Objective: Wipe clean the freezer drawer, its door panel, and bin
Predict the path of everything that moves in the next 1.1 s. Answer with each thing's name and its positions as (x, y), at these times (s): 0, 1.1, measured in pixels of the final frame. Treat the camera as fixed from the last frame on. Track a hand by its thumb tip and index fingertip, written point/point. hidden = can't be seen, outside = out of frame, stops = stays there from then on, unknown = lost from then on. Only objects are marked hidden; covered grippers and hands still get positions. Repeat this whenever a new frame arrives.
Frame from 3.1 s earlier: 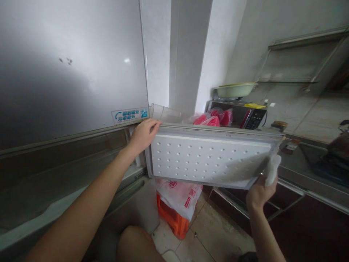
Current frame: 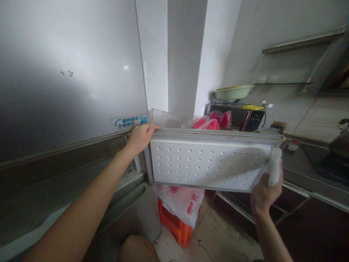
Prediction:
white folded cleaning cloth: (274, 166) (229, 198)
right hand: (266, 173)/(280, 163) (232, 206)/(227, 192)

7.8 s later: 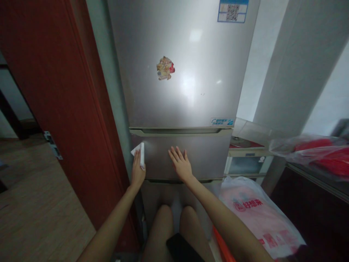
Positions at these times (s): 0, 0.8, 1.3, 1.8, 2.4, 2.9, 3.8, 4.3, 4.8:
white folded cleaning cloth: (139, 154) (144, 140) (161, 140) (223, 142) (224, 143) (219, 143) (224, 148) (221, 161) (223, 150)
left hand: (143, 163)/(139, 150) (143, 150)/(149, 134) (162, 148)/(168, 133) (230, 146)/(237, 139) (228, 154)/(237, 153) (220, 150)/(230, 147) (224, 152)/(233, 150) (223, 168)/(230, 168) (224, 158)/(231, 158)
right hand: (174, 163)/(169, 151) (190, 174)/(190, 162) (223, 150)/(232, 142) unknown

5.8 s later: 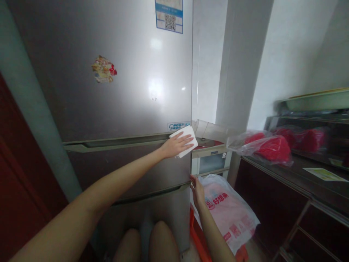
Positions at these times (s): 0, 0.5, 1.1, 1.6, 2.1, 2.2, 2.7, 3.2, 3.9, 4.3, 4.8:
white folded cleaning cloth: (184, 141) (177, 188) (178, 147) (176, 174) (173, 171) (172, 186) (175, 143) (172, 188) (169, 179) (168, 169) (163, 182)
left hand: (185, 149)/(193, 147) (179, 194)/(183, 193) (179, 154)/(187, 152) (178, 180)/(184, 177) (173, 177)/(180, 176) (173, 191)/(178, 191) (176, 148)/(185, 146) (174, 195)/(179, 194) (168, 184)/(175, 185) (167, 175)/(175, 173) (163, 187)/(170, 186)
right hand: (197, 178)/(191, 176) (194, 178)/(190, 176) (194, 178)/(190, 176) (193, 178)/(190, 175) (190, 179)/(189, 175) (190, 179)/(189, 175) (189, 179)/(189, 175) (189, 179)/(189, 175) (189, 180)/(189, 174) (190, 177)/(190, 173) (183, 165)/(187, 156)

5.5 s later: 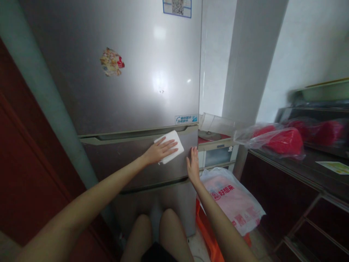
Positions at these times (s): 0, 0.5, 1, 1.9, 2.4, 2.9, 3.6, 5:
white folded cleaning cloth: (169, 147) (168, 169) (164, 163) (161, 160) (159, 154) (158, 190) (149, 170) (147, 159)
left hand: (168, 153)/(177, 150) (167, 174)/(175, 173) (163, 168)/(172, 167) (160, 166)/(169, 164) (157, 160)/(167, 158) (158, 194)/(164, 197) (147, 173)/(157, 172) (146, 166)/(156, 161)
right hand: (188, 158)/(193, 148) (187, 158)/(193, 148) (187, 159)/(193, 148) (186, 159)/(194, 149) (189, 160)/(194, 149) (192, 162)/(197, 152) (192, 163)/(197, 153) (190, 164)/(197, 153)

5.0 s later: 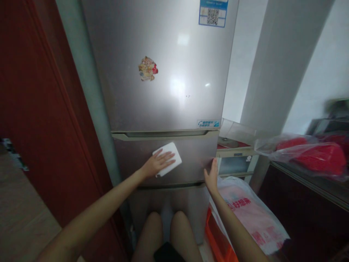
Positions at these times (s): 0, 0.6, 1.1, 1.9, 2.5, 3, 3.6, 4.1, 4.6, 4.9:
white folded cleaning cloth: (167, 159) (158, 189) (157, 146) (150, 141) (154, 177) (154, 171) (146, 139) (136, 185) (104, 145) (124, 169)
left hand: (165, 165)/(174, 162) (157, 192)/(166, 191) (155, 152)/(164, 146) (148, 146)/(155, 138) (150, 181)/(160, 178) (151, 176)/(161, 171) (144, 146)/(151, 136) (135, 190)/(133, 176) (109, 153)/(100, 142) (126, 176)/(119, 163)

